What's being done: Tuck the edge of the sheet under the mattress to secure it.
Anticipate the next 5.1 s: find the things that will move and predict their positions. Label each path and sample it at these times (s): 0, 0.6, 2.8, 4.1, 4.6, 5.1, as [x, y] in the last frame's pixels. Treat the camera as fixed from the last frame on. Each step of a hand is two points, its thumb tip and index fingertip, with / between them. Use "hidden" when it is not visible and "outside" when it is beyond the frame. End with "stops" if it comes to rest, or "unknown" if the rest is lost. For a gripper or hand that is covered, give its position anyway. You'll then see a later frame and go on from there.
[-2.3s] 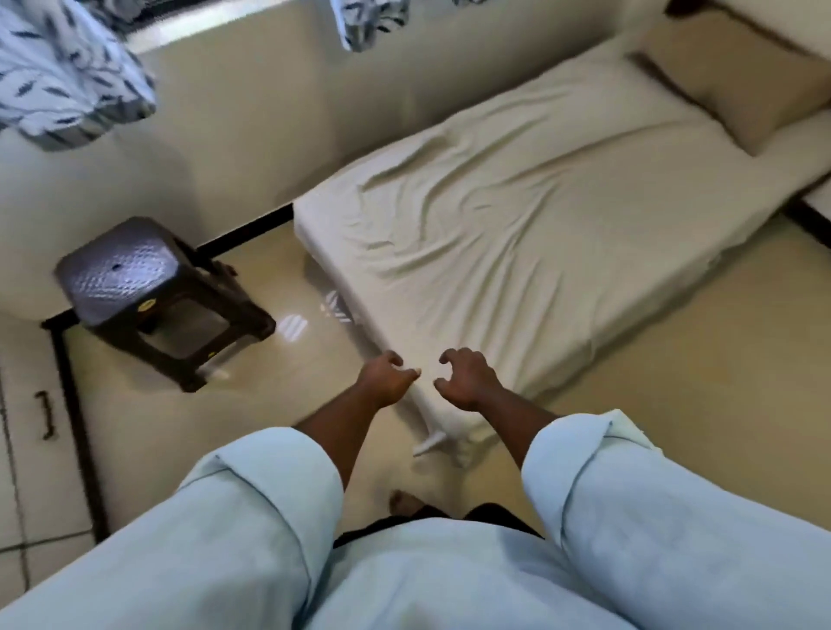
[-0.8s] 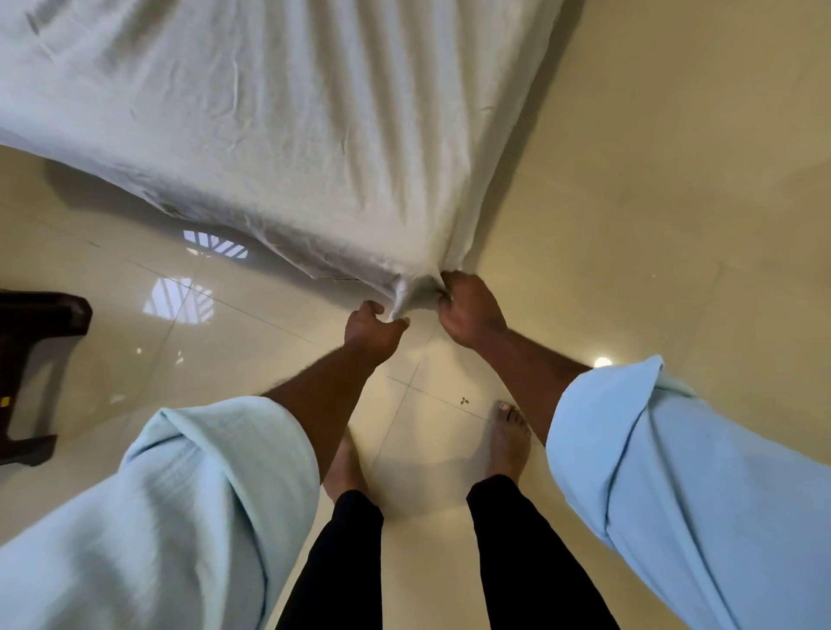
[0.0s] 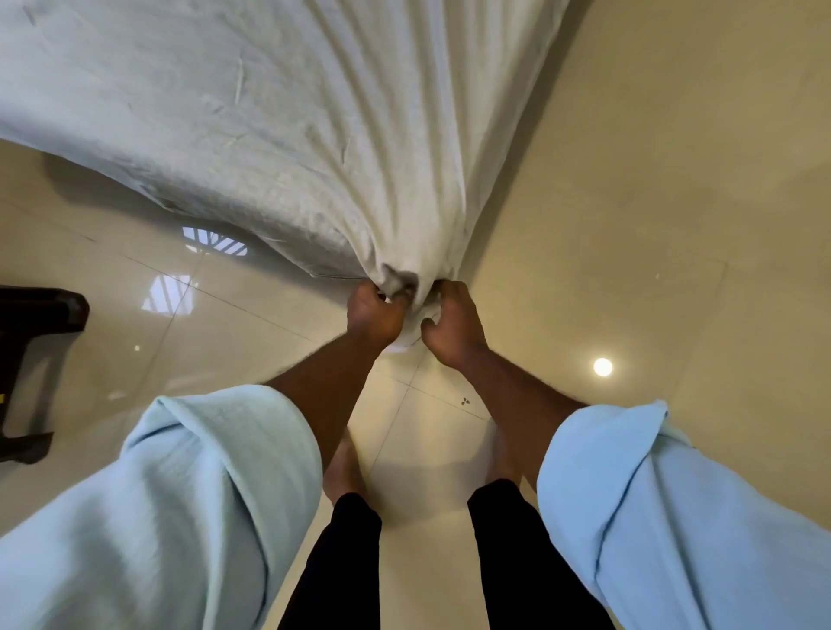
white bed sheet: [338, 110] [339, 124] [329, 88] outside outside outside
left hand: [409, 290]/[394, 294] [354, 271]/[379, 265] [318, 227]/[355, 236] outside outside outside
right hand: [425, 322]/[429, 298] [464, 244]/[439, 251] [456, 213]/[429, 229] outside outside outside

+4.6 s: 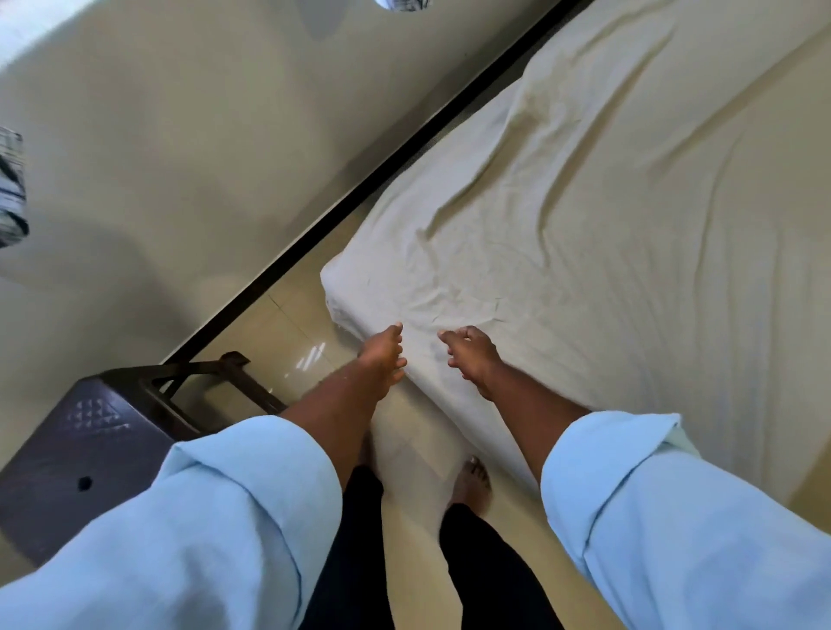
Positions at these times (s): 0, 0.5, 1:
white bed sheet: [662, 221] [587, 217] [579, 218]
left hand: [401, 324]/[407, 341] [332, 264]/[321, 270] [316, 269]/[319, 270]
right hand: [439, 330]/[447, 342] [364, 275]/[391, 298] [347, 266]/[351, 278]

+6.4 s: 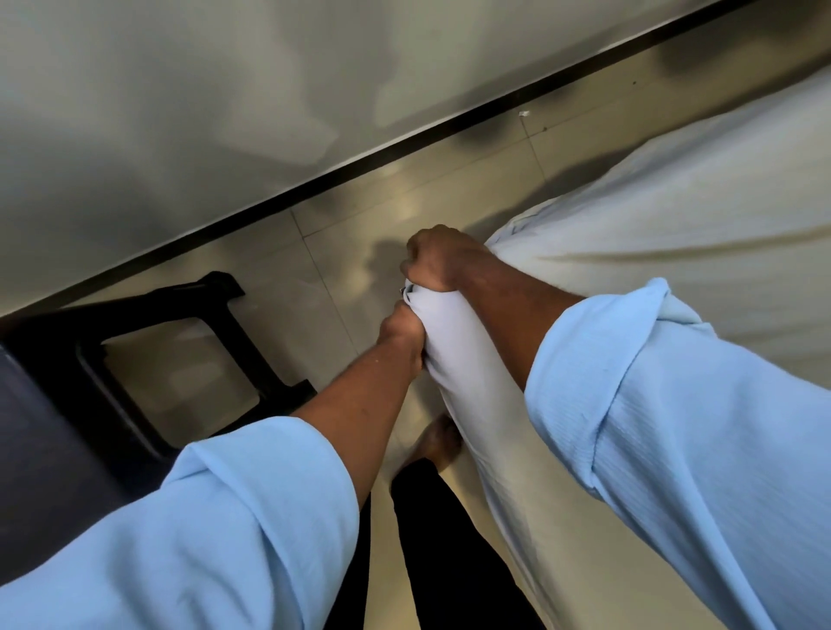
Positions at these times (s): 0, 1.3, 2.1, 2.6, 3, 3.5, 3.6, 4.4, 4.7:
white bed sheet: [701, 253] [802, 362] stops
left hand: [407, 295]/[425, 316] outside/[727, 238] outside outside outside outside outside outside outside
right hand: [409, 264]/[418, 265] outside/[822, 334] outside outside outside outside outside outside outside

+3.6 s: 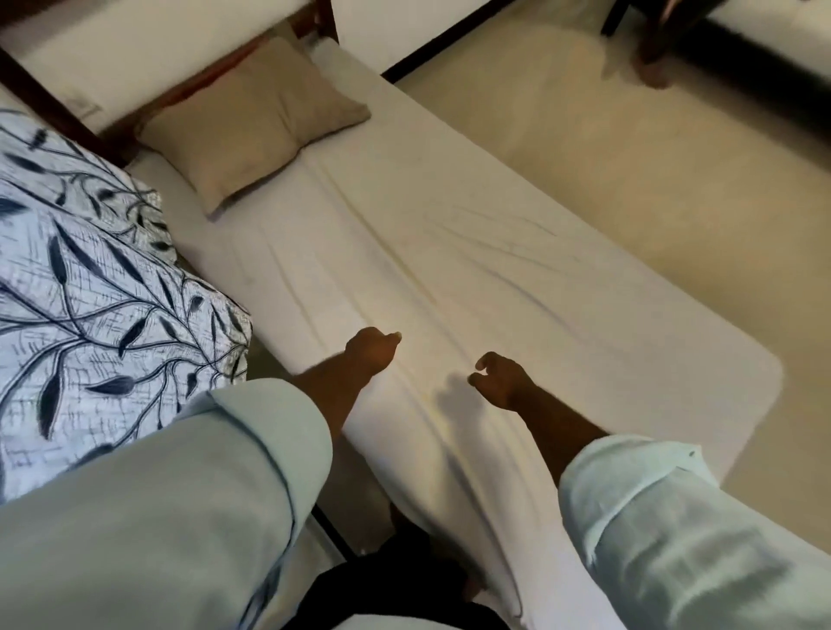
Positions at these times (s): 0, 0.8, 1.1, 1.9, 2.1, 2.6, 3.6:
white bed sheet: [454, 286] [454, 286] [454, 286] [454, 286] [454, 286] [454, 286] [222, 236]
left hand: [398, 334]/[382, 349] [364, 295]/[349, 306] [304, 256]/[295, 271] [246, 233]/[238, 251] [236, 228]/[230, 246] [163, 197]/[160, 212] [143, 204]/[146, 212]
right hand: [472, 376]/[481, 372] [422, 328]/[432, 324] [355, 290]/[367, 289] [310, 265]/[321, 264] [292, 255]/[303, 254] [200, 211]/[212, 213] [157, 202]/[169, 207]

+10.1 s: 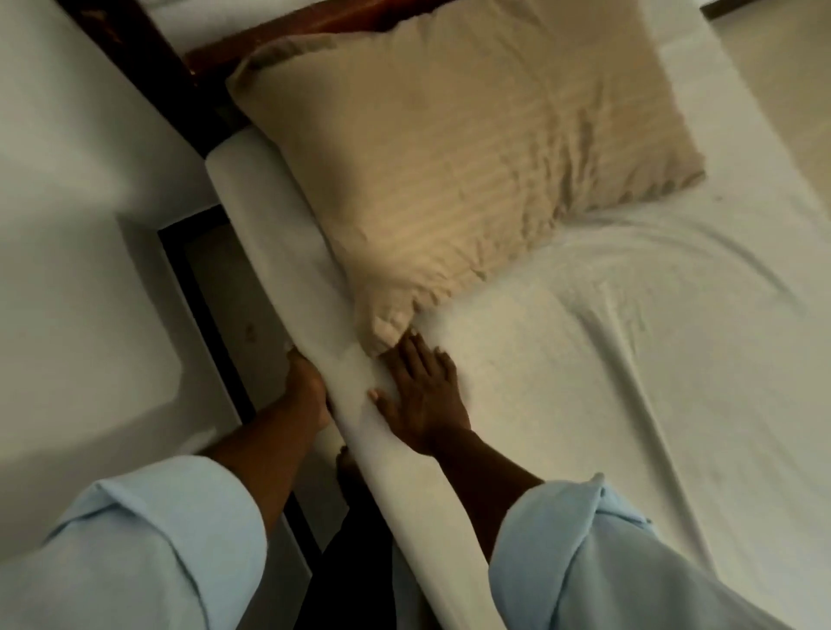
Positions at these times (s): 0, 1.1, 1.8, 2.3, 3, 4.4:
white bed sheet: [662, 390] [735, 512] [711, 526] [708, 529] [702, 535] [766, 603]
left hand: [302, 341]/[322, 341] [636, 565]/[650, 562] outside/[602, 600] [578, 611]/[574, 617] outside outside
right hand: [375, 388]/[388, 341] outside/[732, 614] outside outside outside outside

